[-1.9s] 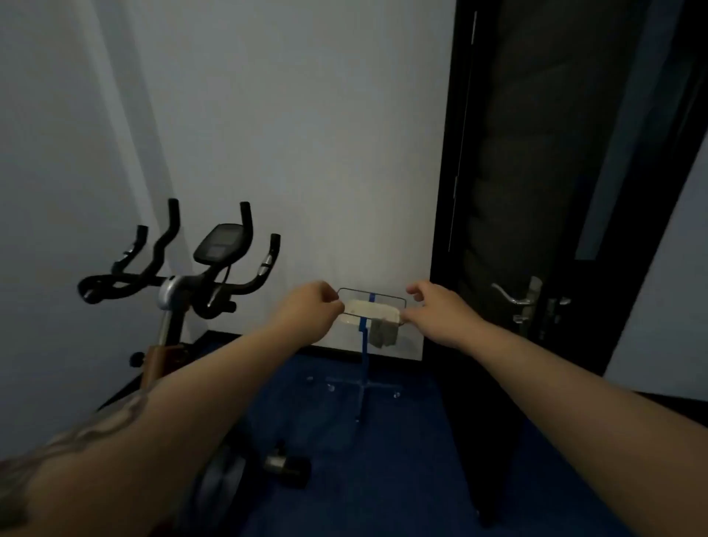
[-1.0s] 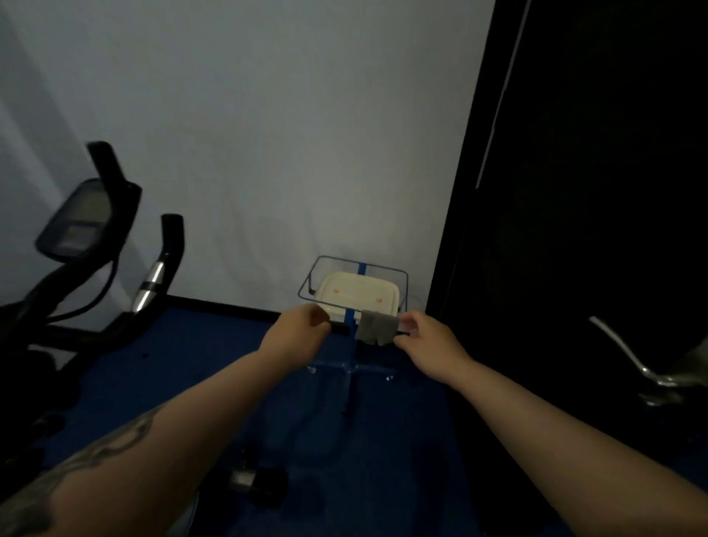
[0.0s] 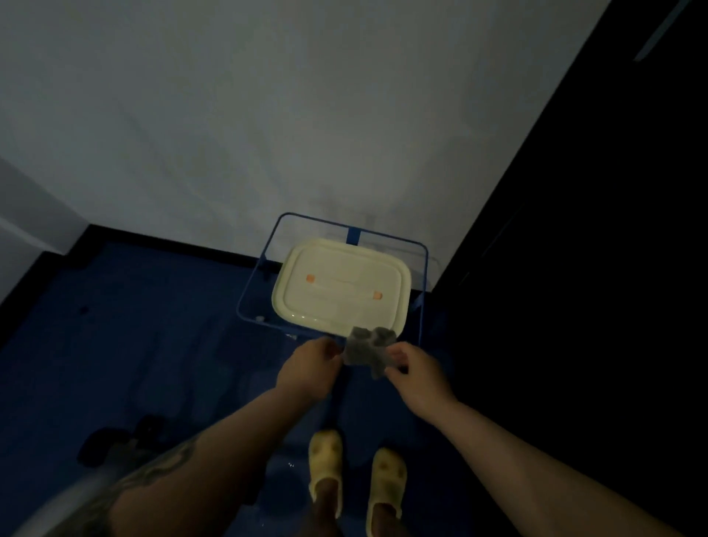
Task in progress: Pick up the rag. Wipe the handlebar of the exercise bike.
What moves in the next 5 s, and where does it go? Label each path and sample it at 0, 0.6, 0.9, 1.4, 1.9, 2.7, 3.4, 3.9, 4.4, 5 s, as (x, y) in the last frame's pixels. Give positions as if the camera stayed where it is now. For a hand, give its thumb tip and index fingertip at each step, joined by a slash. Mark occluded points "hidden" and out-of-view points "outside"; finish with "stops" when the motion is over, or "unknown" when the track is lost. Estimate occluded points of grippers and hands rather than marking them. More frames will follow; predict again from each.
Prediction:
gray rag: (370, 349) (371, 350) (361, 341) (343, 352) (238, 513) outside hidden hidden hidden hidden
left hand: (337, 352)/(339, 352) (345, 345)/(352, 341) (336, 340)/(346, 331) (276, 364)/(282, 346) outside unknown
right hand: (387, 366)/(383, 353) (374, 357)/(373, 353) (371, 339)/(373, 340) (331, 343)/(339, 344) outside unknown

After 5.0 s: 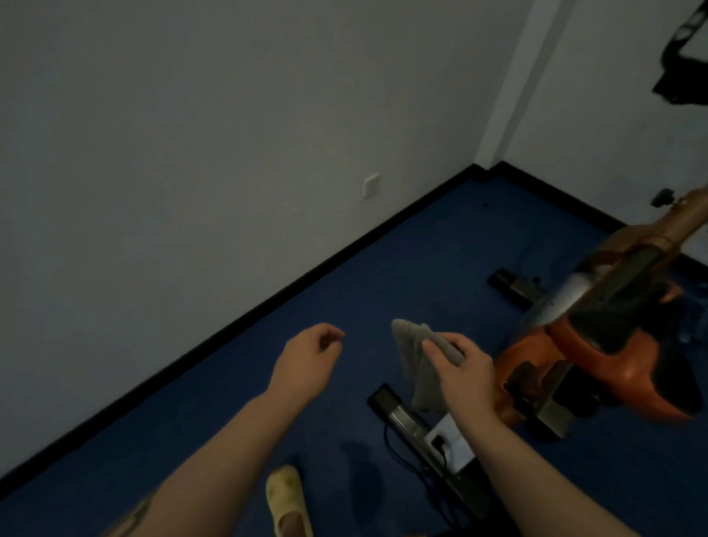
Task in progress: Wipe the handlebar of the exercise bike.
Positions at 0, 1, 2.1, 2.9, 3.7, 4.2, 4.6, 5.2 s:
gray rag: (420, 358) (473, 215) (620, 121) (695, 87) outside (695, 83) outside outside
left hand: (337, 341)/(345, 334) (440, 188)/(450, 189) (602, 104)/(613, 104) (691, 59)/outside (689, 55)/outside (687, 62)/outside (689, 60)/outside (685, 62)/(707, 52)
right hand: (424, 342)/(426, 341) (481, 211)/(484, 209) (645, 115)/(643, 114) (670, 89)/(693, 77) outside (685, 98)/outside outside outside

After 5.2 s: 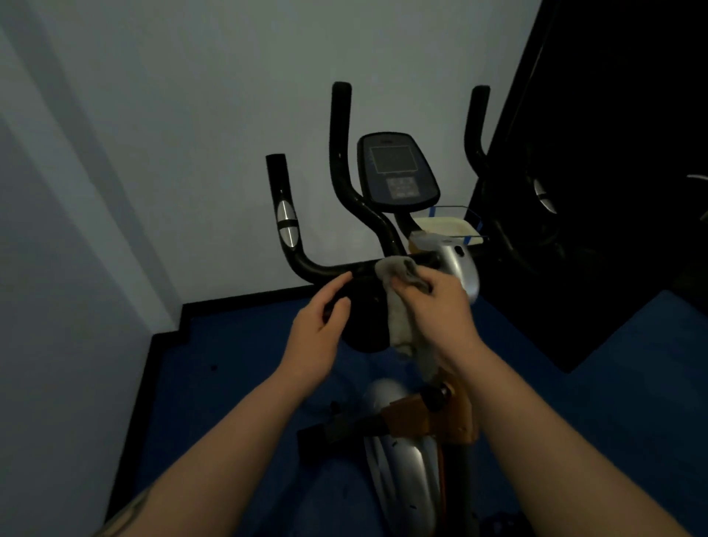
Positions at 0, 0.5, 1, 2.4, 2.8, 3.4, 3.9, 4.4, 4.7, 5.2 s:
gray rag: (399, 297) (392, 296) (369, 284) (376, 276) (389, 279) (376, 281) (378, 287) (384, 294) (393, 300) (396, 301)
left hand: (346, 300)/(352, 272) (343, 297)/(346, 269) (339, 296)/(346, 271) (349, 276)/(372, 272) (365, 262)/(383, 278) (346, 266)/(368, 273) (341, 266)/(363, 274) (343, 266)/(365, 273) stops
right hand: (395, 277)/(388, 280) (379, 278)/(373, 268) (371, 281)/(362, 262) (364, 293)/(367, 287) (385, 281)/(395, 283) (375, 283)/(386, 280) (382, 265)/(382, 267) (393, 290)/(398, 275) (406, 301)/(404, 295) (398, 316)/(413, 289)

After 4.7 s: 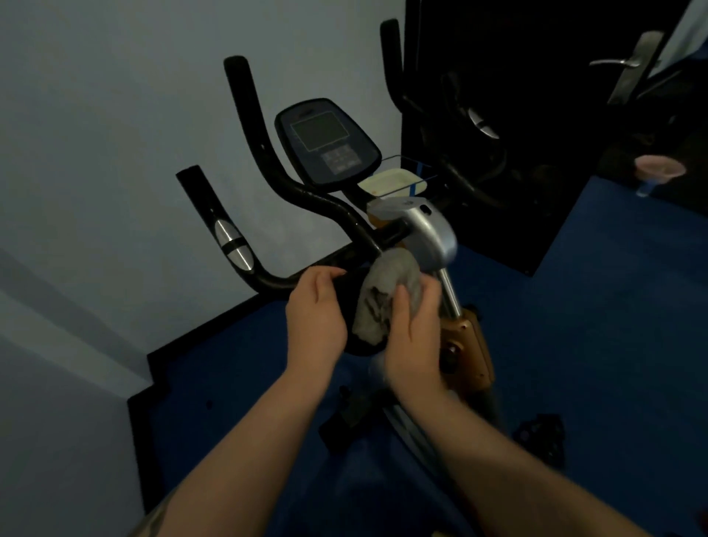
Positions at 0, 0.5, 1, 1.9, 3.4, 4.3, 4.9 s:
gray rag: (384, 290) (388, 290) (378, 287) (386, 303) (345, 328) (380, 283) (398, 312)
left hand: (318, 271)/(344, 270) (320, 272)/(347, 269) (317, 272)/(344, 270) (317, 276)/(343, 272) (309, 295)/(343, 294) (338, 270)/(355, 265) (337, 271)/(355, 260)
right hand: (398, 286)/(392, 280) (395, 305)/(402, 272) (375, 300)/(377, 270) (399, 294)/(401, 287) (342, 340)/(327, 323) (383, 269)/(382, 249) (404, 304)/(412, 285)

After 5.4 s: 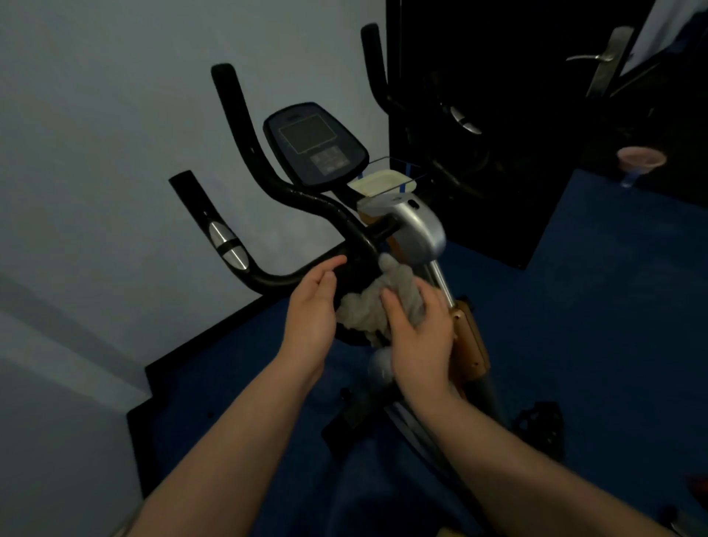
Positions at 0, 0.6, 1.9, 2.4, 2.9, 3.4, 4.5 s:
gray rag: (378, 300) (379, 253) (364, 235) (385, 261) (384, 255) (376, 221) (380, 211)
left hand: (327, 270)/(348, 255) (330, 247)/(336, 245) (314, 251)/(328, 242) (323, 251)/(333, 239) (345, 244)/(339, 248) (344, 245)/(337, 247) (344, 246)/(338, 238)
right hand: (389, 290)/(392, 280) (372, 254)/(371, 240) (360, 235)/(352, 228) (380, 268)/(373, 257) (386, 269)/(383, 260) (379, 225)/(379, 215) (377, 214)/(377, 218)

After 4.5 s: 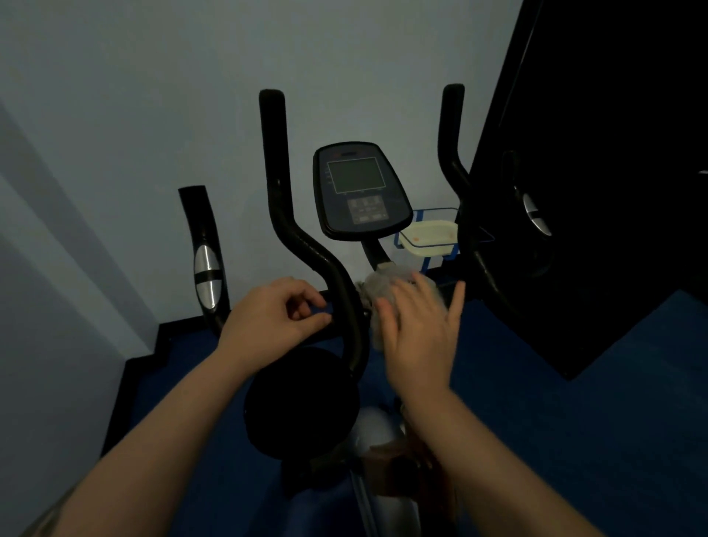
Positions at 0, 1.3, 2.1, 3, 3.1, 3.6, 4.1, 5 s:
gray rag: (387, 292) (338, 275) hidden (337, 262) (339, 267) (305, 235) (289, 216) (278, 211)
left hand: (330, 318)/(325, 308) (316, 306)/(324, 300) (277, 283)/(279, 284) (279, 294)/(276, 293) (280, 296)/(276, 295) (283, 294)/(284, 292) (244, 159)/(250, 164) (244, 168)/(238, 183)
right hand: (379, 297)/(383, 298) (329, 280)/(334, 237) (305, 281)/(286, 273) (327, 262)/(330, 232) (327, 269)/(330, 236) (299, 238)/(290, 209) (281, 220)/(277, 184) (275, 224)/(263, 191)

